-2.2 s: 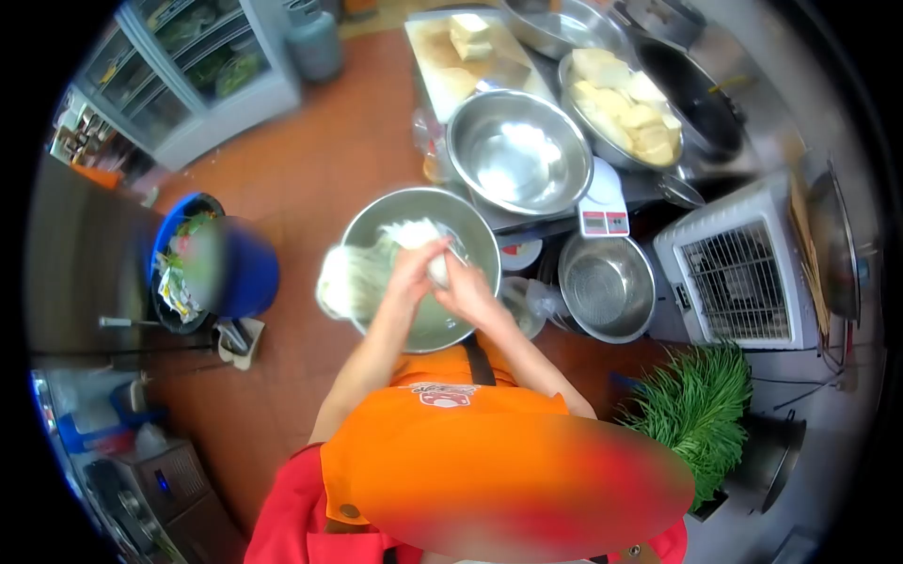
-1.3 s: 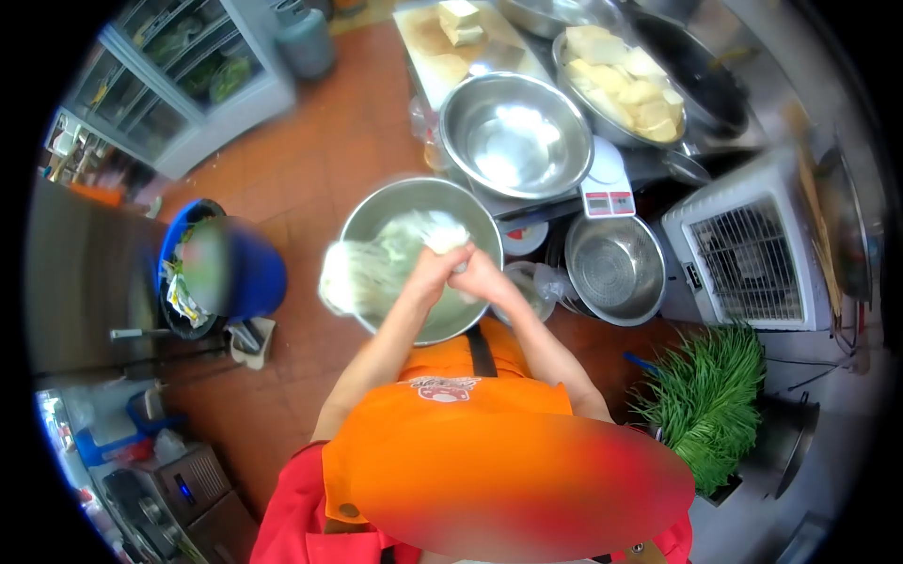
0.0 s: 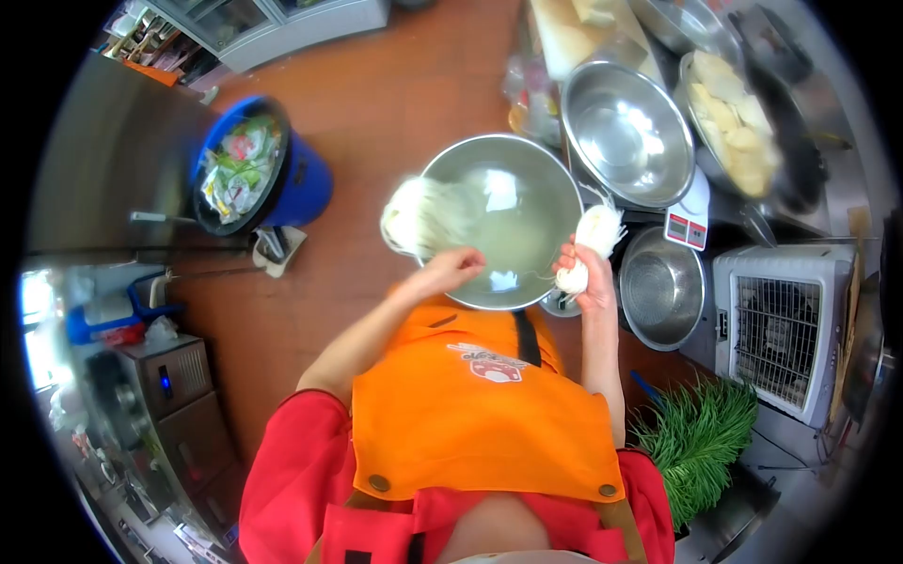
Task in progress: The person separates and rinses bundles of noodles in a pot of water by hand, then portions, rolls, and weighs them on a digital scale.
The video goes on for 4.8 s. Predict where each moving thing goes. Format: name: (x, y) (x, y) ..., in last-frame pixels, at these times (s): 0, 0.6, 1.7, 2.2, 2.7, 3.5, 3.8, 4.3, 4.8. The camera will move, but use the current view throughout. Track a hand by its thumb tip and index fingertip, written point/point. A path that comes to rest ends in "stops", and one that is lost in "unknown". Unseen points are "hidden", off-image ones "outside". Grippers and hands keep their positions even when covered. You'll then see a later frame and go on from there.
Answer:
small bundle of white noodles: (588, 247) (688, 323) (688, 242) (689, 241) (754, 214) (749, 206) (751, 207) (756, 206) (758, 213)
left hand: (480, 270)/(482, 263) (622, 297)/(620, 288) (682, 208)/(685, 219) (677, 207)/(679, 218) (677, 210)/(678, 223) (679, 211)/(682, 222) (678, 211)/(681, 221) (682, 212)/(686, 221) (688, 214)/(687, 223)
right hand: (576, 248)/(571, 238) (684, 316)/(685, 311) (693, 250)/(702, 239) (693, 250)/(701, 237) (747, 209)/(747, 206) (742, 193)/(746, 191) (743, 194)/(746, 193) (750, 194)/(751, 194) (752, 203)/(754, 201)

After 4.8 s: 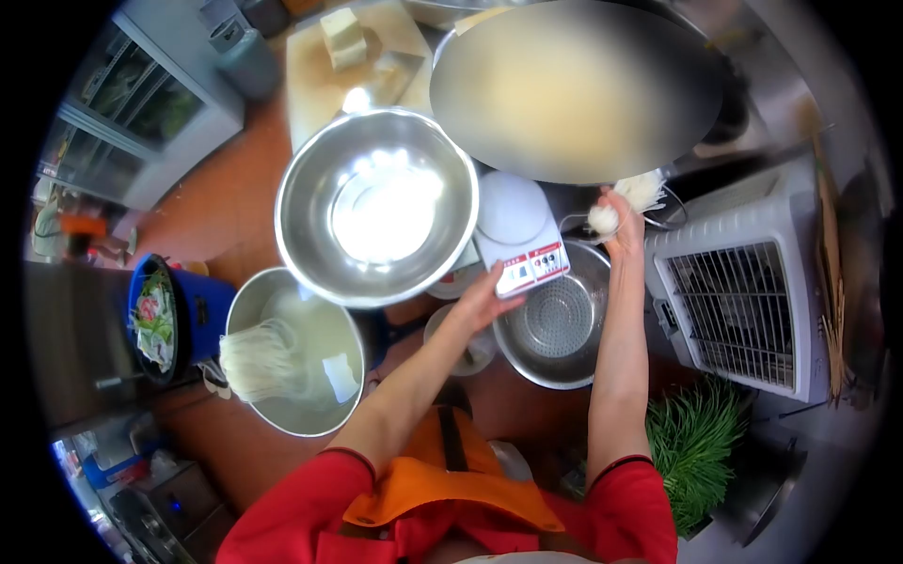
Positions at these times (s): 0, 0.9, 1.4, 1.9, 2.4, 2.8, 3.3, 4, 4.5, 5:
small bundle of white noodles: (625, 202) (491, 396) (321, 421) (297, 416) (300, 416) (282, 402) (227, 401) (195, 399) (198, 362) (263, 402)
white digital kitchen scale: (519, 233) (502, 251) stops
left hand: (500, 260)/(516, 264) (432, 452)/(451, 424) (223, 412)/(221, 404) (223, 370)/(217, 367) (203, 376)/(202, 379) (194, 395)/(195, 397) (164, 416)/(165, 413) (218, 399)/(217, 378) (236, 411)/(267, 412) (198, 399)/(206, 393)
right hand: (608, 193)/(615, 185) (466, 408)/(473, 380) (312, 431)/(309, 412) (291, 428)/(288, 413) (293, 428)/(291, 419) (276, 415)/(275, 400) (229, 421)/(223, 401) (204, 423)/(196, 389) (211, 386)/(202, 362) (271, 394)/(263, 384)

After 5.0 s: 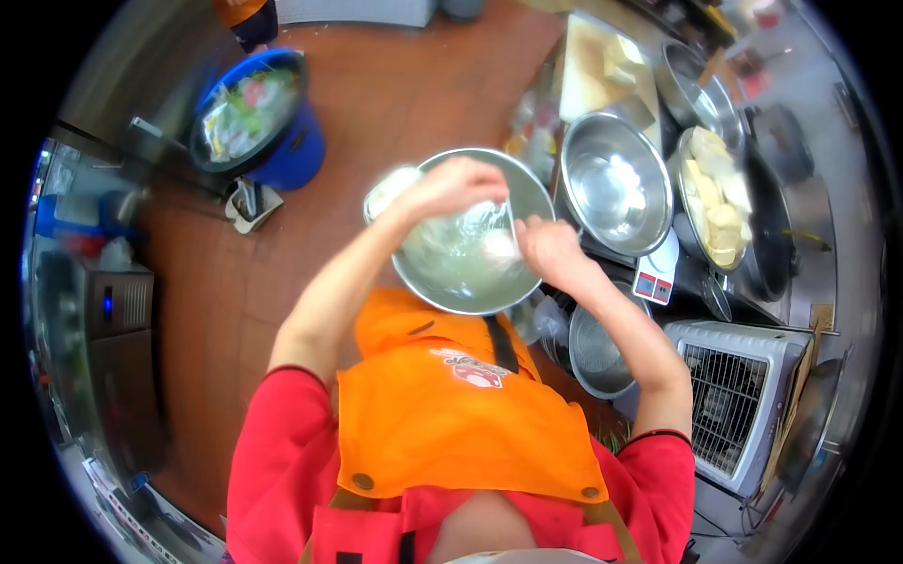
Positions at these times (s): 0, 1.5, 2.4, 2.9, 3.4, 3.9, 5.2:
small bundle of white noodles: (505, 247) (560, 232) (562, 249) (553, 212) (559, 241) (636, 291) (676, 240)
left hand: (501, 196)/(502, 199) (552, 257)/(552, 255) (559, 248)/(558, 245) (555, 238)/(554, 245) (551, 273)/(552, 261) (627, 315)/(633, 309) (622, 301)/(625, 297)
right hand: (531, 245)/(529, 234) (561, 242)/(568, 226) (571, 258)/(568, 240) (557, 238)/(575, 216) (577, 267)/(590, 239) (635, 312)/(648, 291) (676, 257)/(686, 231)

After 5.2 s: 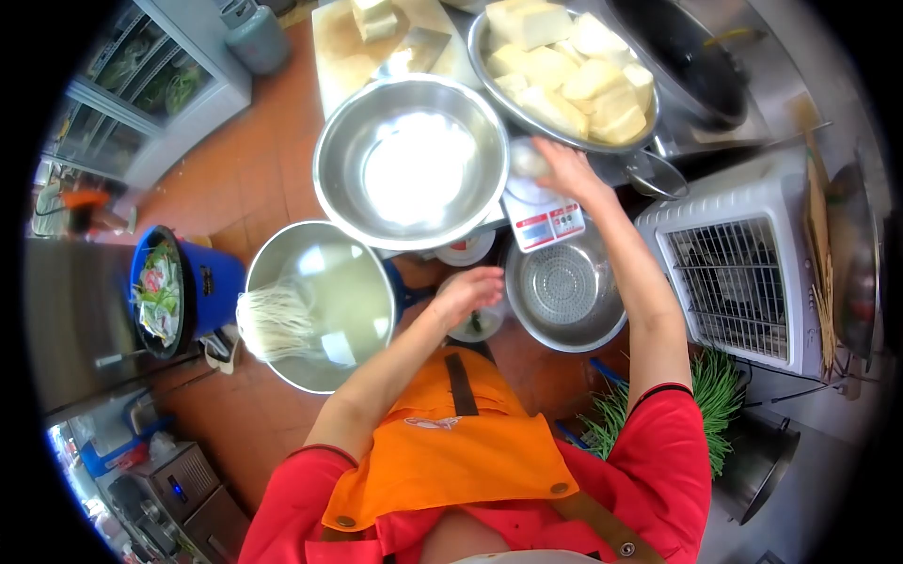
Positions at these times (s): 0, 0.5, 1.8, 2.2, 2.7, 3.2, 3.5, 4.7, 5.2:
small bundle of white noodles: (529, 161) (522, 160) (469, 354) (397, 370) (234, 361) (259, 354) (330, 332) (327, 332) (358, 303)
left hand: (494, 286)/(501, 273) (466, 303)/(473, 292) (227, 323)/(227, 321) (217, 327)/(223, 327) (186, 363)/(190, 363) (148, 383)/(152, 382) (209, 336)/(213, 338) (329, 334)/(345, 314) (319, 352)/(325, 340)
right hand: (542, 181)/(536, 140) (539, 179)/(532, 140) (468, 355)/(474, 327) (399, 362)/(391, 345) (235, 376)/(227, 339) (259, 369)/(253, 334) (341, 333)/(311, 314) (316, 336)/(319, 304) (357, 322)/(361, 278)

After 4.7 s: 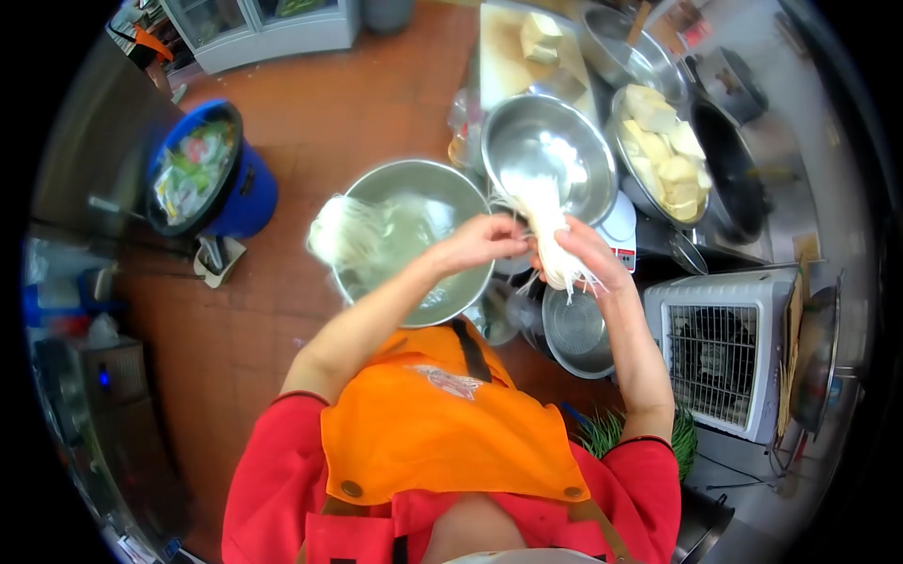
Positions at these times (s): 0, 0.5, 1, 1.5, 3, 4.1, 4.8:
small bundle of white noodles: (550, 237) (538, 236) (556, 224) (545, 273) (577, 251) (625, 214) (634, 210)
left hand: (524, 246)/(533, 239) (503, 257)/(501, 252) (539, 265)/(538, 273) (546, 256)/(542, 262) (562, 262)/(568, 268) (526, 300)/(528, 299) (511, 290)/(513, 288)
right hand: (558, 232)/(538, 218) (538, 249)/(543, 221) (570, 252)/(572, 229) (565, 280)/(566, 258) (587, 269)/(599, 253) (630, 233)/(634, 215) (641, 233)/(651, 209)

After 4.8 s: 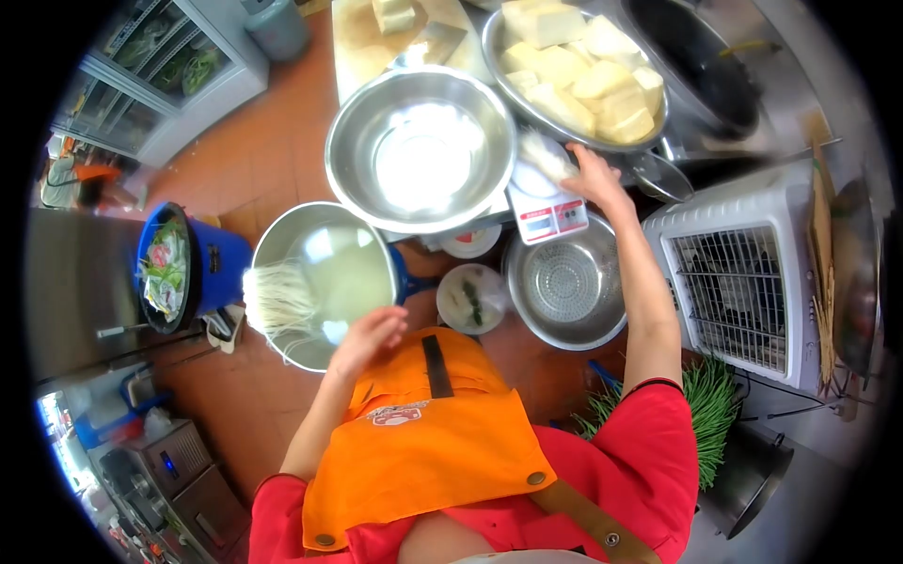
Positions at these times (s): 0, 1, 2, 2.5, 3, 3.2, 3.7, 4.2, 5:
small bundle of white noodles: (547, 157) (537, 152) (279, 324) (280, 339) (283, 343) (283, 346) (264, 339) (279, 339) (227, 342)
left hand: (395, 321)/(403, 315) (387, 339)/(397, 334) (283, 326)/(303, 307) (289, 369)/(293, 329) (284, 370)/(282, 335) (279, 366)/(279, 341) (261, 363)/(266, 333) (276, 354)/(273, 330) (214, 344)/(218, 328)
right hand: (565, 184)/(572, 146) (545, 178)/(552, 146) (271, 350)/(287, 318) (286, 343)/(291, 337) (298, 349)/(299, 350) (292, 348)/(300, 359) (265, 360)/(267, 364) (290, 333)/(284, 329) (325, 345)/(323, 347)

